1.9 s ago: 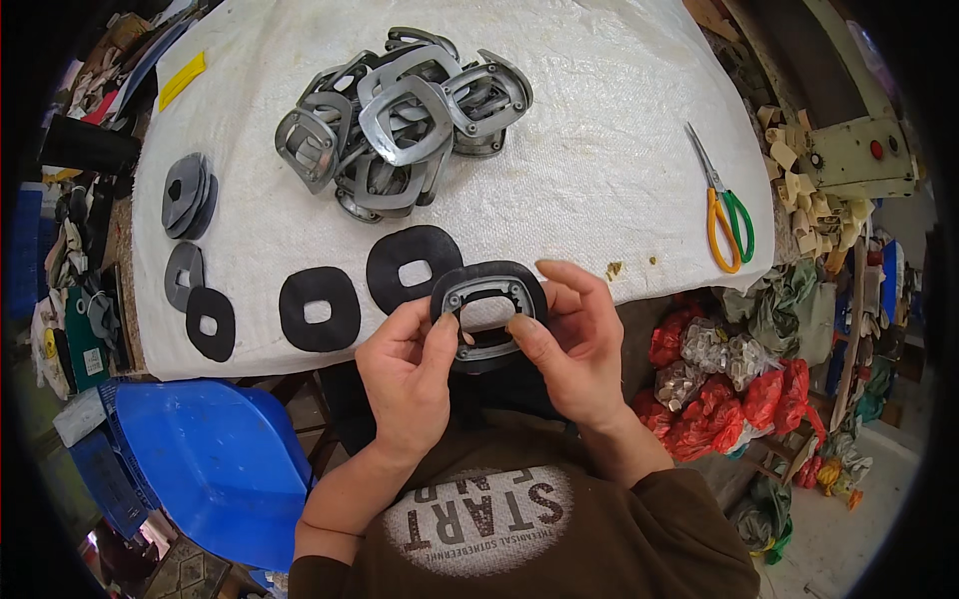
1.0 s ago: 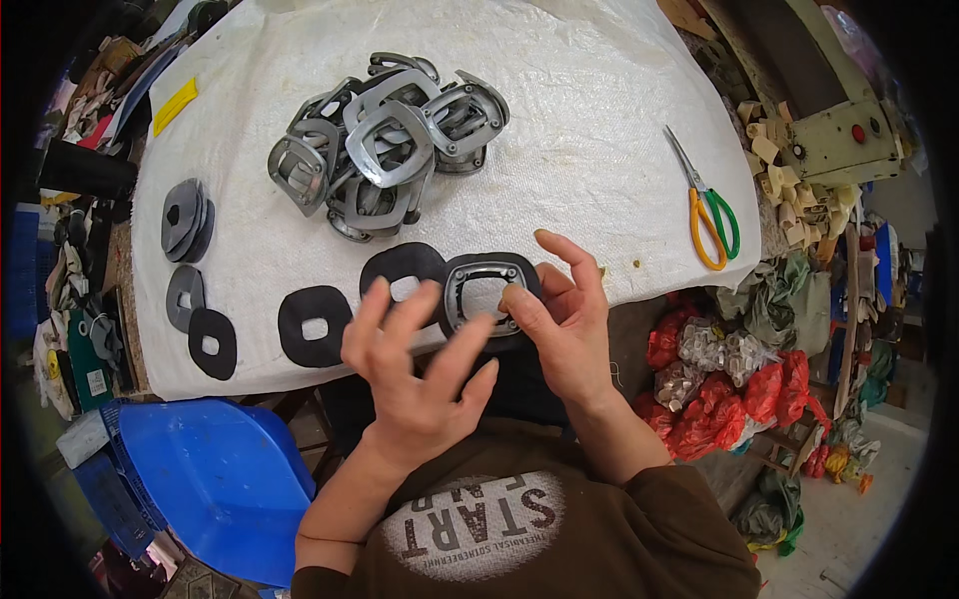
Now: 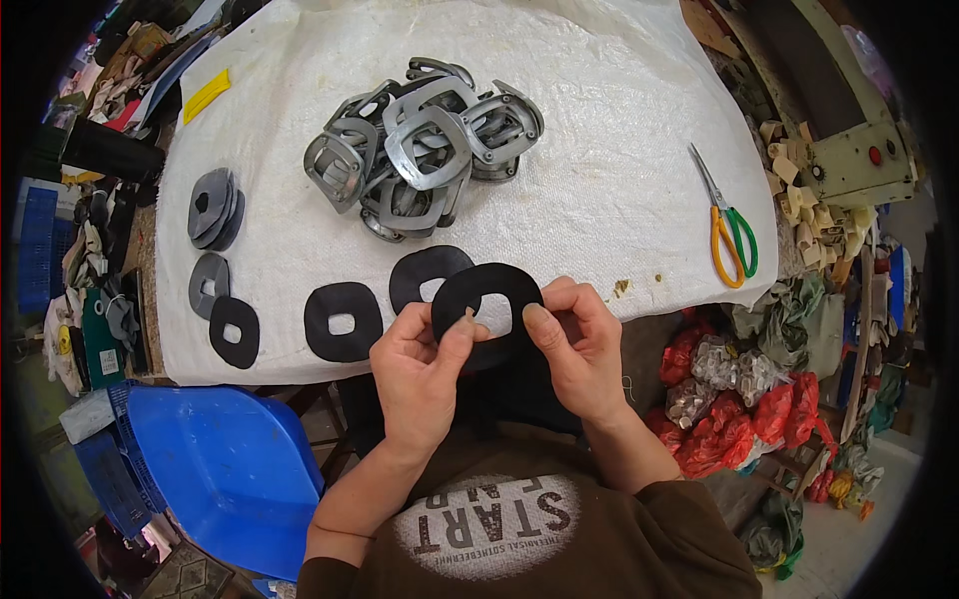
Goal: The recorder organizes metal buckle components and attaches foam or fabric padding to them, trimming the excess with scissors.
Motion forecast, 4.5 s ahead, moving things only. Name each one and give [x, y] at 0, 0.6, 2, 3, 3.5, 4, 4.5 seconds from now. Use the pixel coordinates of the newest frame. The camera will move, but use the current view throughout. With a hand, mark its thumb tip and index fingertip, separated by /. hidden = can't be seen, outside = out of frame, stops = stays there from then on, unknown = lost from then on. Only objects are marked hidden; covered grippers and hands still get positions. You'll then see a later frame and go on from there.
metal buckle with black fabric cover: [489, 311] [489, 324] [491, 330] [499, 332] [507, 352] [495, 336] [503, 357]
left hand: [466, 320]/[465, 318] [465, 324]/[466, 320] [468, 329]/[470, 323] [479, 338]/[479, 325] [492, 354]/[485, 335] [481, 341]/[475, 329] [492, 353]/[482, 343]
right hand: [527, 319]/[532, 313] [539, 316]/[540, 321] [547, 329]/[539, 324] [559, 333]/[546, 326] [566, 346]/[548, 346] [559, 330]/[546, 324] [551, 342]/[537, 347]

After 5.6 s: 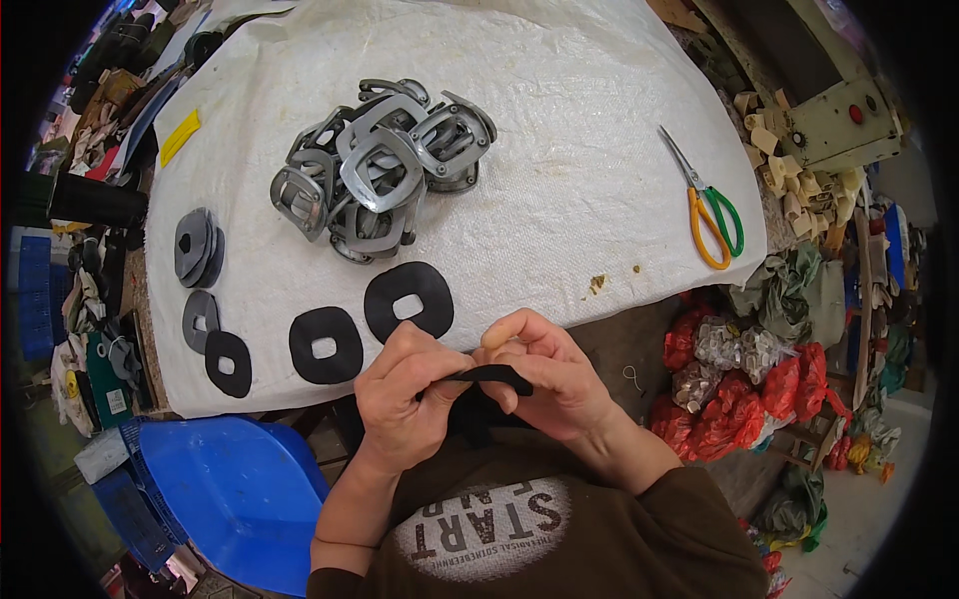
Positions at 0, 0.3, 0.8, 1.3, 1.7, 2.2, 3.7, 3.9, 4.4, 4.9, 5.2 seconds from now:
metal buckle with black fabric cover: [478, 376] [469, 365] [487, 386] [475, 353] [466, 344] [463, 343] [470, 377] [476, 392] [470, 371] [473, 390] [473, 381]
left hand: [476, 370]/[465, 359] [468, 363]/[463, 354] [469, 376]/[472, 363] [466, 357]/[456, 344] [468, 349]/[456, 335] [449, 354]/[445, 345] [474, 377]/[463, 362] [483, 394]/[470, 374] [474, 380]/[470, 363] [489, 391]/[478, 375] [486, 388]/[476, 368]
right hand: [519, 356]/[493, 344] [518, 343]/[494, 343] [524, 369]/[512, 361] [512, 358]/[504, 333] [496, 347]/[492, 332] [512, 338]/[502, 332] [524, 354]/[520, 362] [524, 379]/[515, 376] [532, 364]/[508, 366] [514, 355]/[510, 366] [512, 340]/[494, 346]

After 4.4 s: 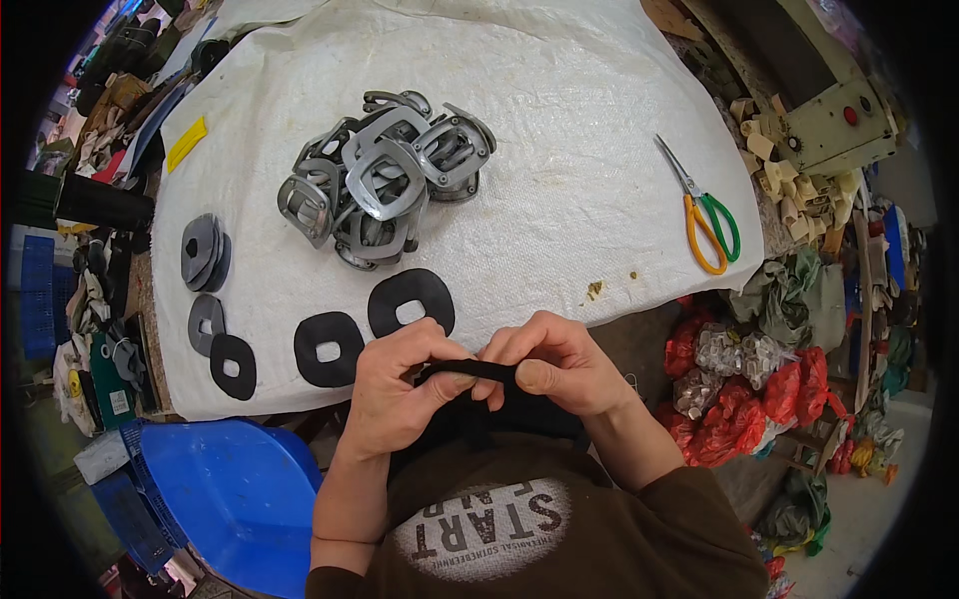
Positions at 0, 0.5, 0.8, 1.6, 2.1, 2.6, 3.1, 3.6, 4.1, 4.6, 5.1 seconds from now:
metal buckle with black fabric cover: [472, 371] [475, 391] [474, 382] [479, 380] [469, 356] [460, 346] [462, 343] [468, 335] [463, 338] [461, 347] [458, 348]
left hand: [476, 380]/[472, 365] [490, 392]/[479, 375] [487, 388]/[477, 369] [486, 384]/[479, 367] [478, 366]/[468, 353] [469, 354]/[464, 350] [455, 348]/[453, 342] [468, 344]/[460, 314] [440, 336]/[435, 323] [448, 345]/[449, 331] [446, 347]/[452, 335]
right hand: [531, 364]/[508, 367] [514, 357]/[511, 368] [512, 342]/[495, 348] [513, 344]/[507, 353] [514, 368]/[504, 349] [499, 358]/[489, 328] [517, 349]/[501, 332] [510, 335]/[508, 328] [510, 329]/[496, 311] [511, 345]/[511, 348] [507, 349]/[481, 344]

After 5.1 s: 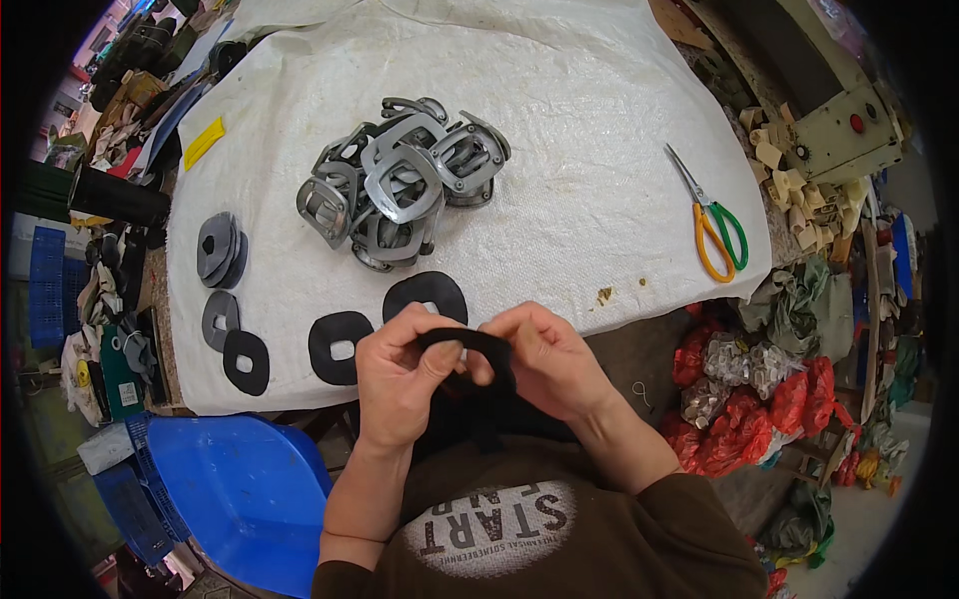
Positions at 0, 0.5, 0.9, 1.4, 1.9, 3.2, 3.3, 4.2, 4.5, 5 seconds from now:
metal buckle with black fabric cover: [470, 349] [468, 346] [480, 370] [472, 351] [478, 366] stops
left hand: [460, 347]/[465, 337] [458, 342]/[458, 336] [477, 370]/[473, 355] [470, 350]/[470, 340] [484, 369]/[475, 353] [460, 360]/[468, 353] [461, 361]/[468, 355] [464, 360]/[470, 352] [465, 360]/[473, 352] [480, 366]/[477, 367]
right hand: [518, 351]/[494, 346] [510, 338]/[508, 347] [526, 371]/[510, 372] [519, 354]/[509, 351] [528, 365]/[517, 363] [515, 357]/[512, 356] [515, 359]/[511, 358] [519, 365]/[511, 363] [524, 365]/[513, 359] [518, 355]/[509, 358]

